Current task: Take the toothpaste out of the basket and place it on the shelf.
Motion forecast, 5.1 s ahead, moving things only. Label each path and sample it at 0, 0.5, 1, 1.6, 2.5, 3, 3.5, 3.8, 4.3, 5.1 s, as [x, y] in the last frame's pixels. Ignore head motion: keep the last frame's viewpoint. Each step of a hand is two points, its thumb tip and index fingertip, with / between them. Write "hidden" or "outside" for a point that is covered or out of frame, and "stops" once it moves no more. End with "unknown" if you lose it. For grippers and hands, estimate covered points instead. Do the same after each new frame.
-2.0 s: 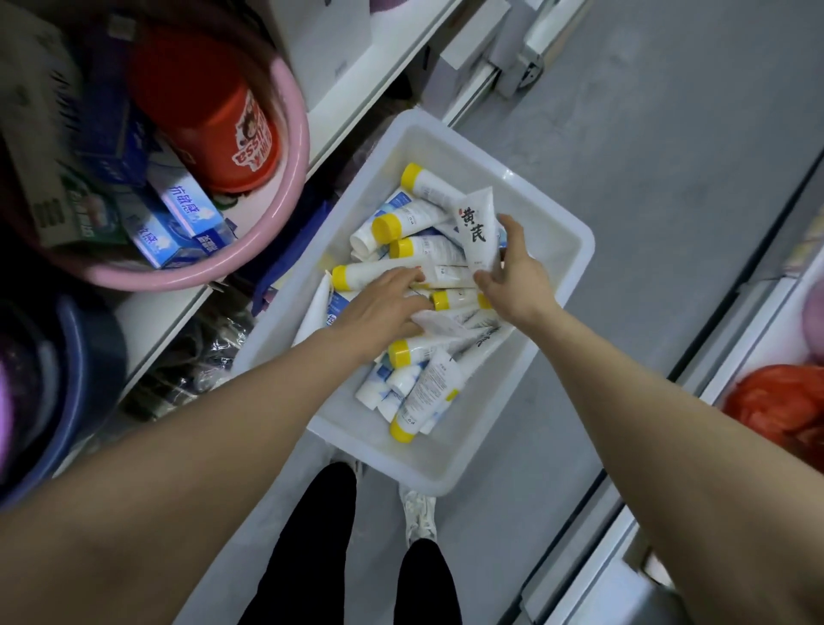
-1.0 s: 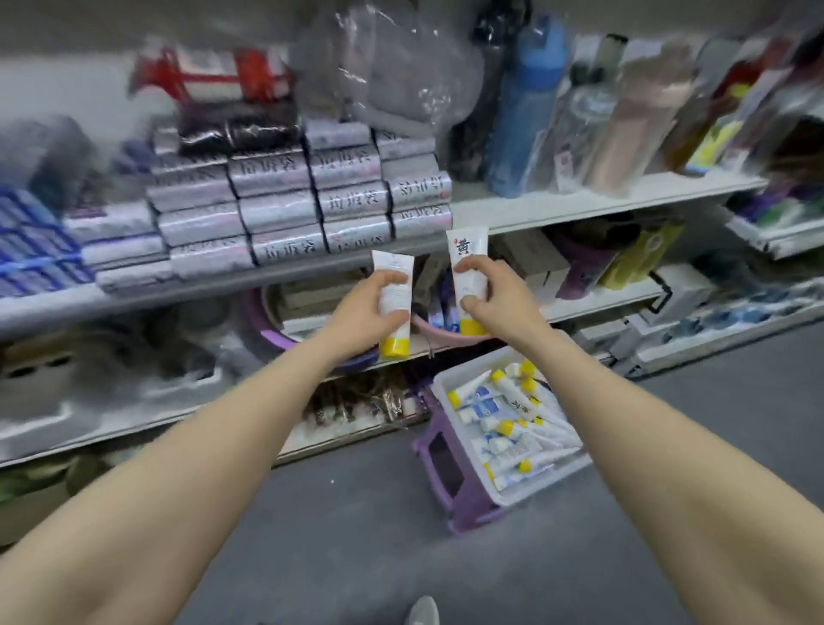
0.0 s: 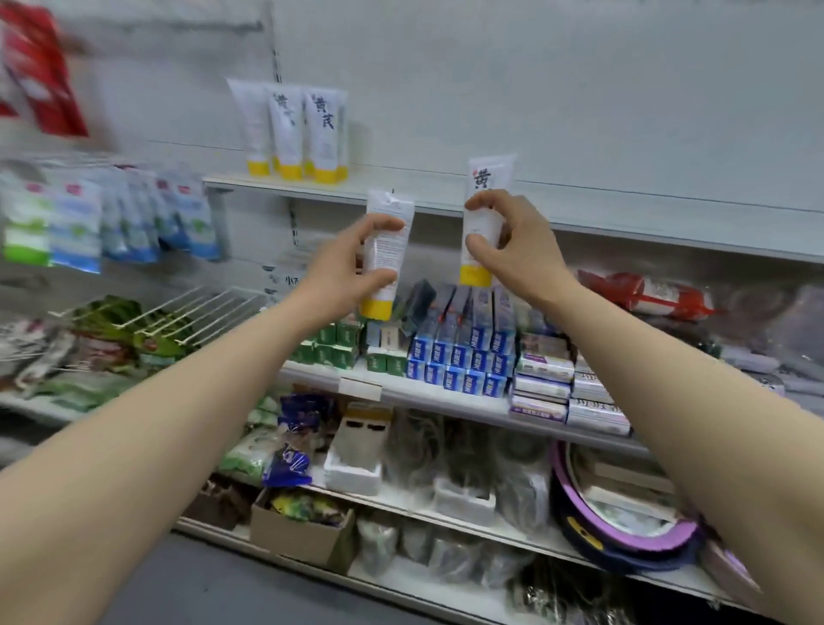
white toothpaste tube with yellow cap: [384, 254] [327, 152] [358, 142] stops
white toothpaste tube with yellow cap: [484, 219] [427, 122] [392, 136] hidden hidden hidden hidden hidden hidden hidden
left hand: [394, 276]/[404, 228] [338, 163]/[338, 116] [364, 152]/[367, 115] [359, 171]/[366, 141] [392, 195]/[393, 160] [568, 315]/[575, 278] outside outside outside outside
right hand: [470, 238]/[468, 210] [430, 118]/[416, 108] [387, 135]/[379, 125] [360, 129]/[358, 132] [457, 181]/[450, 157] [644, 337]/[642, 305] outside outside outside outside

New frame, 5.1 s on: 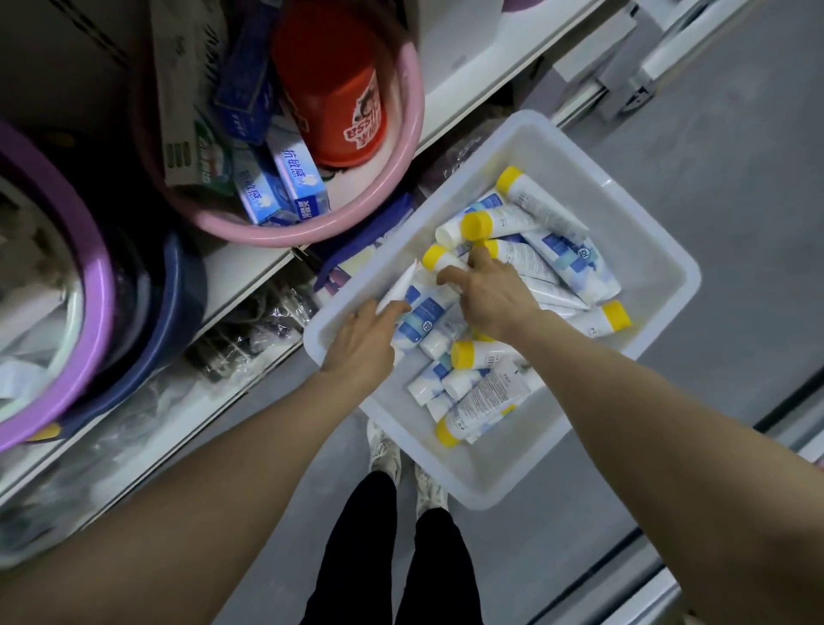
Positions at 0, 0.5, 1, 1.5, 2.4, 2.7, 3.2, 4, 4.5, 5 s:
white toothpaste tube with yellow cap: [398, 292] [394, 302] [352, 326] hidden hidden hidden hidden hidden hidden hidden
white toothpaste tube with yellow cap: [453, 268] [463, 330] [481, 298] hidden hidden hidden hidden hidden hidden hidden
left hand: [377, 344]/[404, 303] [389, 357]/[405, 313] [360, 379]/[358, 327] unknown
right hand: [466, 295]/[441, 272] [475, 332]/[453, 305] [469, 315]/[481, 280] unknown

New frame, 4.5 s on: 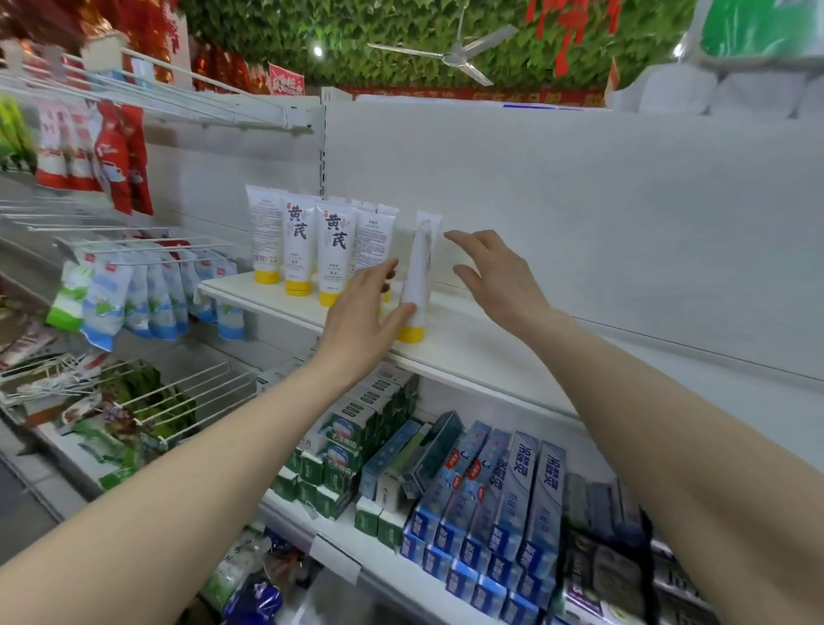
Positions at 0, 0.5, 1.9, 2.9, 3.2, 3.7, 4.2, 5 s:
left hand: [412, 304]/[395, 259] [439, 403]/[428, 336] unknown
right hand: [461, 266]/[451, 234] [551, 419]/[544, 360] unknown

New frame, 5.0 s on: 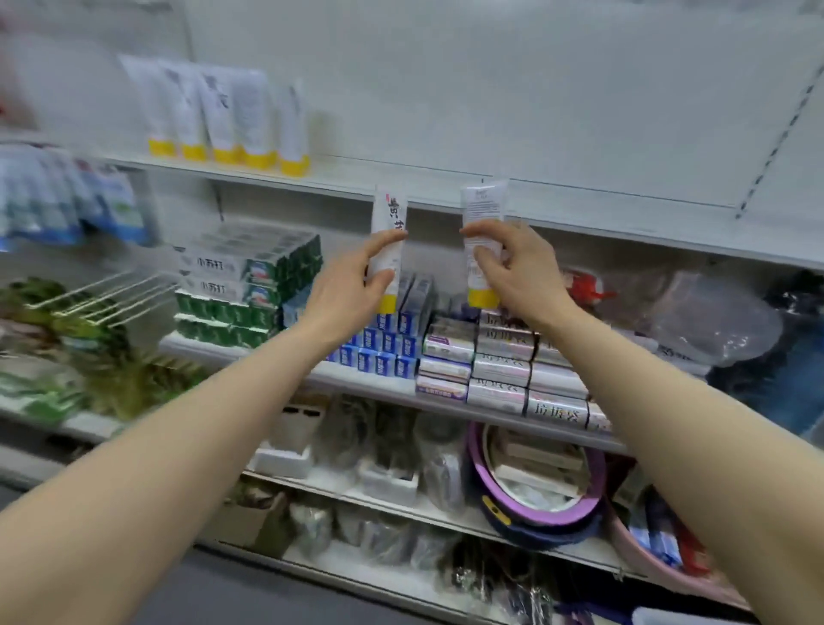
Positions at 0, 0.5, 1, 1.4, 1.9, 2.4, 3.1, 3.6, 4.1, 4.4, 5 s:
white toothpaste tube with yellow cap: [386, 251] [305, 128] [332, 127] [333, 125] stops
white toothpaste tube with yellow cap: [484, 244] [394, 110] [371, 127] [352, 131] [345, 111] hidden hidden hidden hidden hidden hidden
left hand: [388, 271]/[406, 233] [309, 151]/[318, 110] [334, 148]/[342, 116] [339, 147]/[342, 116] [340, 150]/[346, 120] [335, 163]/[331, 126] [541, 372]/[544, 332] [763, 582]/[768, 541] outside outside outside
right hand: [480, 250]/[463, 232] [391, 114]/[377, 95] [371, 129]/[358, 114] [346, 133]/[339, 125] [346, 132]/[336, 127] [399, 146]/[393, 119] [616, 402]/[617, 367] outside outside outside outside

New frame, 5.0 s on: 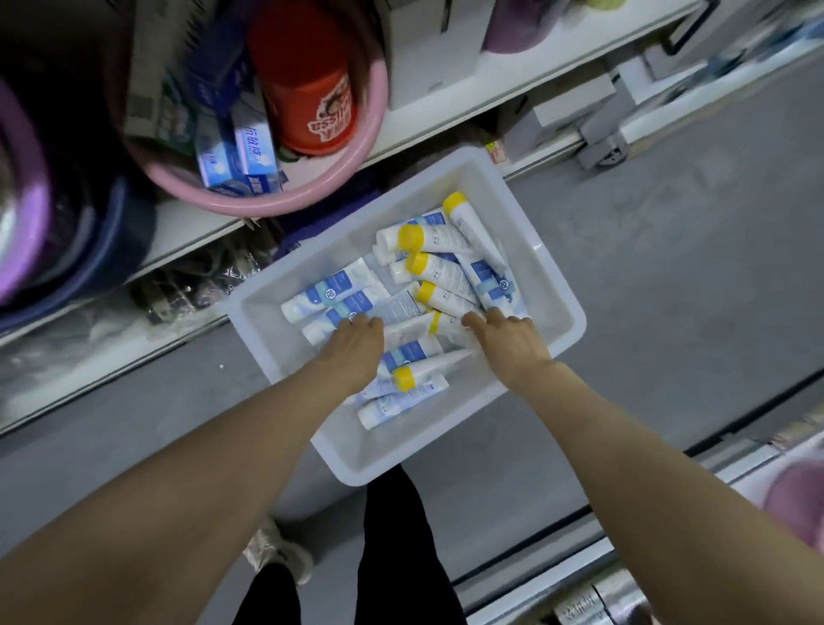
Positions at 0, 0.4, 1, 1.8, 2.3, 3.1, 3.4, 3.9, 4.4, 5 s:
white toothpaste tube with yellow cap: [402, 332] [303, 320] hidden hidden hidden hidden hidden hidden hidden hidden
white toothpaste tube with yellow cap: [469, 335] [438, 347] hidden hidden hidden hidden hidden hidden hidden hidden
left hand: [357, 355]/[369, 324] [274, 366]/[315, 315] outside unknown
right hand: [493, 344]/[470, 317] [448, 322]/[405, 318] unknown

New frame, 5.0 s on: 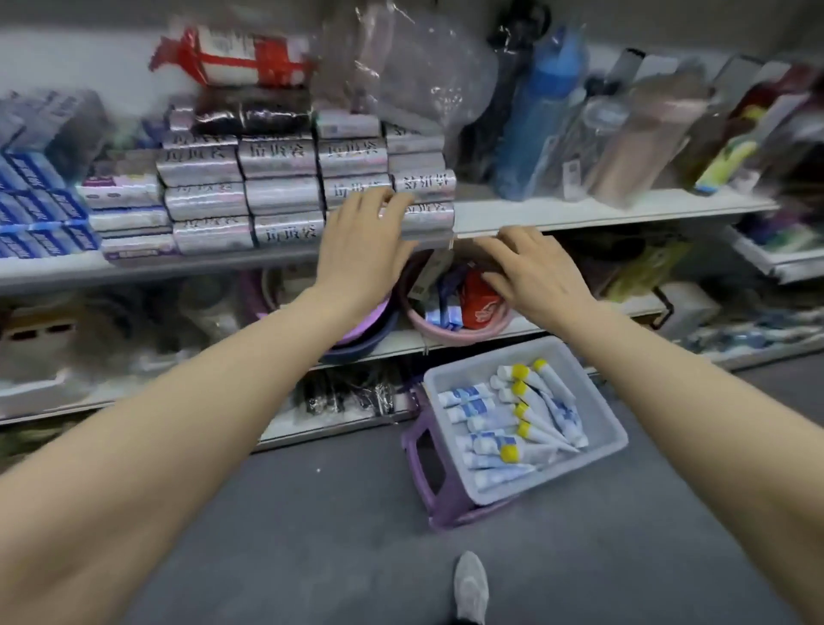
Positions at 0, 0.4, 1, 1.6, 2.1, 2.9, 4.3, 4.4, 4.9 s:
white toothpaste tube with yellow cap: [530, 454] [530, 454] [530, 454] [531, 452] [485, 418] [264, 267] outside outside outside
white toothpaste tube with yellow cap: [533, 379] [533, 379] [533, 379] [542, 383] [548, 390] [361, 224] outside outside outside
left hand: [410, 242]/[406, 197] [530, 360]/[528, 329] [521, 466]/[519, 445] [510, 451]/[514, 434] [479, 414]/[468, 410] [254, 299]/[273, 268] outside outside outside
right hand: [488, 276]/[484, 241] [594, 370]/[591, 344] [560, 394]/[551, 377] [543, 391]/[532, 373] [548, 392]/[542, 390] [363, 250]/[349, 236] outside outside outside

